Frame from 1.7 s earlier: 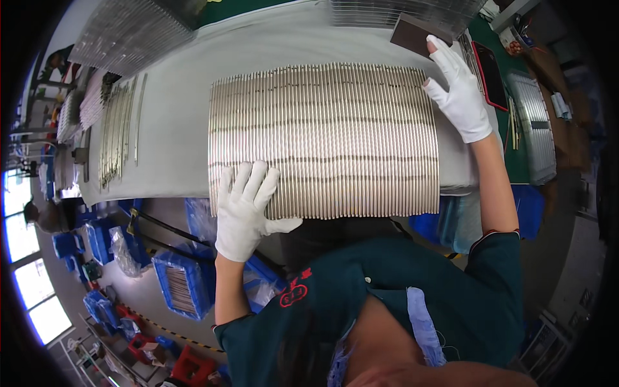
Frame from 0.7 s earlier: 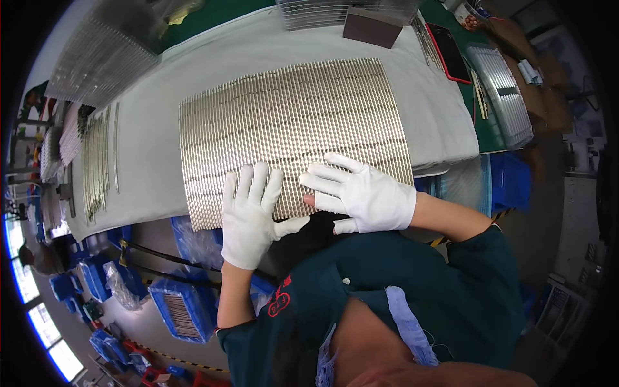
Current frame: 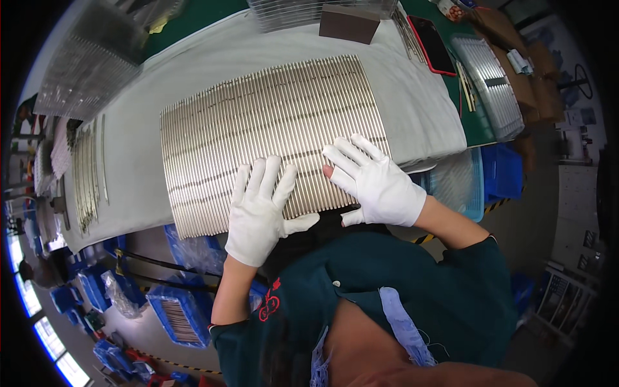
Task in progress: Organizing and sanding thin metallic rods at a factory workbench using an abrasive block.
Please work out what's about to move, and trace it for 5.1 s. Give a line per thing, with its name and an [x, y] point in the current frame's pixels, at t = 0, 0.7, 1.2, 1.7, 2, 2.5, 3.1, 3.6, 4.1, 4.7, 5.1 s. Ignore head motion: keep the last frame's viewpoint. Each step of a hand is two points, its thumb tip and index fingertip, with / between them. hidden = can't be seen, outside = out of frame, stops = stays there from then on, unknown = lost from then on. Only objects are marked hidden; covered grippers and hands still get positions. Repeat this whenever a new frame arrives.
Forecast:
left hand: [312, 217]/[288, 164] [317, 218]/[298, 164] [313, 215]/[298, 174] [277, 226]/[240, 186] stops
right hand: [346, 222]/[328, 167] [324, 216]/[306, 169] [335, 223]/[316, 176] [390, 182]/[396, 131] [382, 210]/[383, 146] [357, 212]/[357, 156] [344, 219]/[339, 158] [342, 227]/[335, 162] [375, 230]/[374, 167] [388, 219]/[385, 164] [399, 214]/[400, 158]

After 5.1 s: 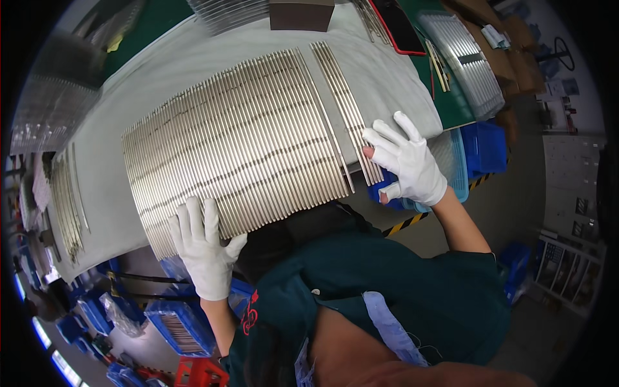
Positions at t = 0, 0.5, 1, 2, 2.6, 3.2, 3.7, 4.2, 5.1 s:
row of thin metal rods: [239, 145] [234, 147] [233, 150] [229, 150] [223, 152] [222, 154] [223, 156] [217, 158] [224, 155]
left hand: [250, 232]/[207, 200] [250, 232]/[207, 200] [250, 232]/[208, 199] [246, 233]/[210, 198] [246, 232]/[210, 197] [249, 231]/[212, 196] [249, 230]/[215, 194] [248, 231]/[216, 192] [263, 229]/[245, 203]
right hand: [373, 210]/[370, 149] [345, 224]/[323, 187] [362, 212]/[345, 178] [325, 226]/[298, 201] [346, 217]/[321, 189] [358, 208]/[336, 176] [297, 230]/[259, 212] [331, 219]/[298, 194] [330, 189]/[307, 150]

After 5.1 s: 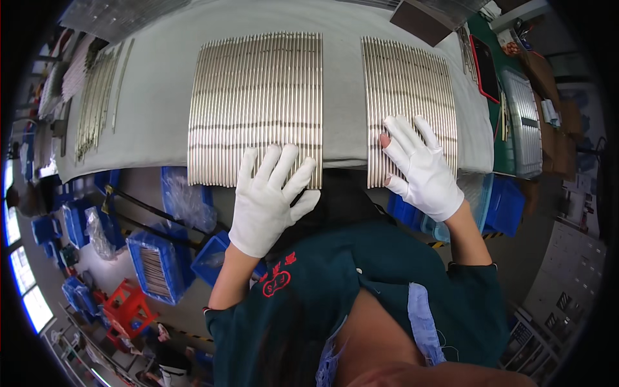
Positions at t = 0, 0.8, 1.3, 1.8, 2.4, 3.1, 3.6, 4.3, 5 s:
row of thin metal rods: [305, 108] [342, 109] [343, 109] [331, 107] [326, 106] [339, 102] [338, 104] [347, 107] [348, 107]
left hand: [311, 194]/[309, 161] [299, 189]/[280, 145] [292, 184]/[264, 139] [307, 192]/[277, 140] [273, 174]/[234, 133] [275, 178]/[233, 131] [345, 187]/[332, 129] [316, 186]/[306, 132] [329, 184]/[317, 134]
right hand: [387, 181]/[383, 137] [368, 202]/[369, 143] [366, 194]/[363, 145] [368, 194]/[365, 144] [370, 195]/[366, 145] [371, 200]/[367, 143] [350, 192]/[349, 132] [381, 199]/[385, 142] [377, 200]/[383, 141]

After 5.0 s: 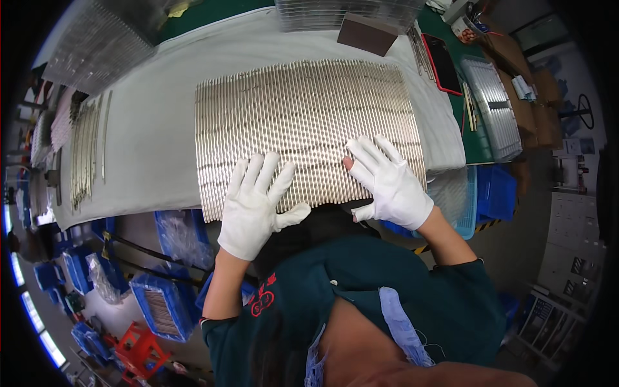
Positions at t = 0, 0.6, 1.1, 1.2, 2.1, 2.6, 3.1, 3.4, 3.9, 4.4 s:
brown abrasive block: [368, 35] [368, 35] [368, 35] [368, 35] [353, 33] [348, 46] [349, 48] [334, 63] [313, 104] [385, 34]
left hand: [304, 209]/[285, 164] [272, 212]/[247, 169] [282, 207]/[258, 166] [283, 207]/[260, 166] [291, 213]/[283, 178] [278, 208]/[280, 179] [291, 208]/[283, 180] [304, 212]/[288, 184] [313, 208]/[290, 185] [310, 199]/[291, 186]
right hand: [354, 216]/[349, 160] [390, 208]/[391, 154] [390, 205]/[388, 152] [397, 185]/[397, 128] [371, 41]/[377, 18] [359, 54]/[364, 28] [360, 57]/[368, 24] [345, 75]/[343, 38] [321, 117]/[303, 84] [395, 53]/[406, 24]

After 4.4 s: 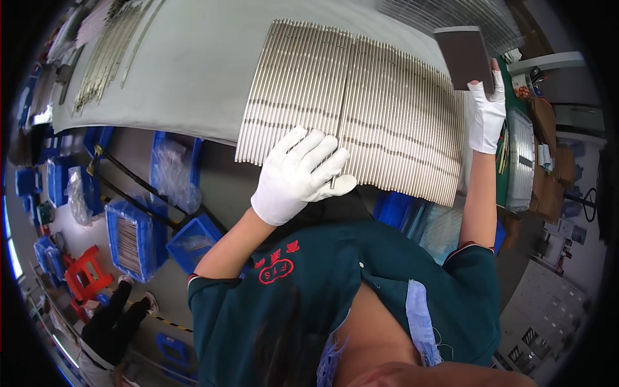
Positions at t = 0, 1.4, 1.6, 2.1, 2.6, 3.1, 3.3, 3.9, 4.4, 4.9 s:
brown abrasive block: [464, 58] [420, 55] [420, 55] [420, 55] [420, 55] [419, 54] [419, 53] [503, 65] stops
single thin metal rod: [345, 111] [364, 112] [471, 76] [475, 89] [479, 90] hidden hidden hidden hidden hidden
left hand: [350, 176]/[338, 155] [389, 198]/[394, 184] [375, 193]/[384, 177] [277, 167]/[288, 146] [258, 148]/[247, 122] [307, 131]/[300, 94] [331, 150]/[327, 107] [344, 181]/[344, 133] [292, 179]/[275, 124] [306, 176]/[294, 121]
right hand: [468, 78]/[485, 60] [355, 143]/[343, 98] [460, 127]/[474, 93] [481, 77]/[483, 72] [476, 76]/[483, 72] [415, 79]/[437, 52] [415, 72]/[435, 49] [486, 73]/[501, 74] [489, 76]/[503, 78] [489, 77]/[501, 78]

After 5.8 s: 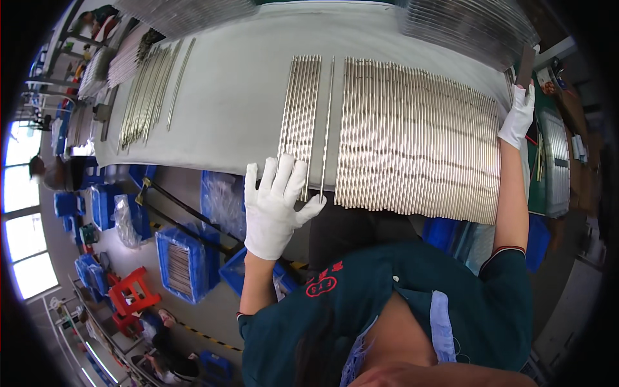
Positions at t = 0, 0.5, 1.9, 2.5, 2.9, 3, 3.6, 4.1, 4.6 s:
brown abrasive block: [526, 66] [526, 65] [519, 61] [511, 69] [515, 70] [515, 71] [513, 71] [502, 74] hidden
row of thin metal rods: [401, 135] [403, 137] [411, 141] [423, 145] [422, 144] [422, 143] [420, 141] [430, 143] [417, 139]
left hand: [318, 197]/[300, 164] [334, 208]/[327, 182] [369, 218]/[374, 188] [371, 216]/[380, 182] [379, 218]/[389, 186] [367, 216]/[373, 182] [384, 222]/[397, 189] [414, 228]/[433, 191] [386, 227]/[403, 189]
right hand: [518, 82]/[526, 78] [518, 81]/[525, 78] [510, 76]/[524, 74] [508, 78]/[520, 74] [510, 78]/[522, 75] [509, 78]/[522, 75] [510, 79]/[521, 74] [502, 76]/[517, 72] [505, 75]/[520, 73]

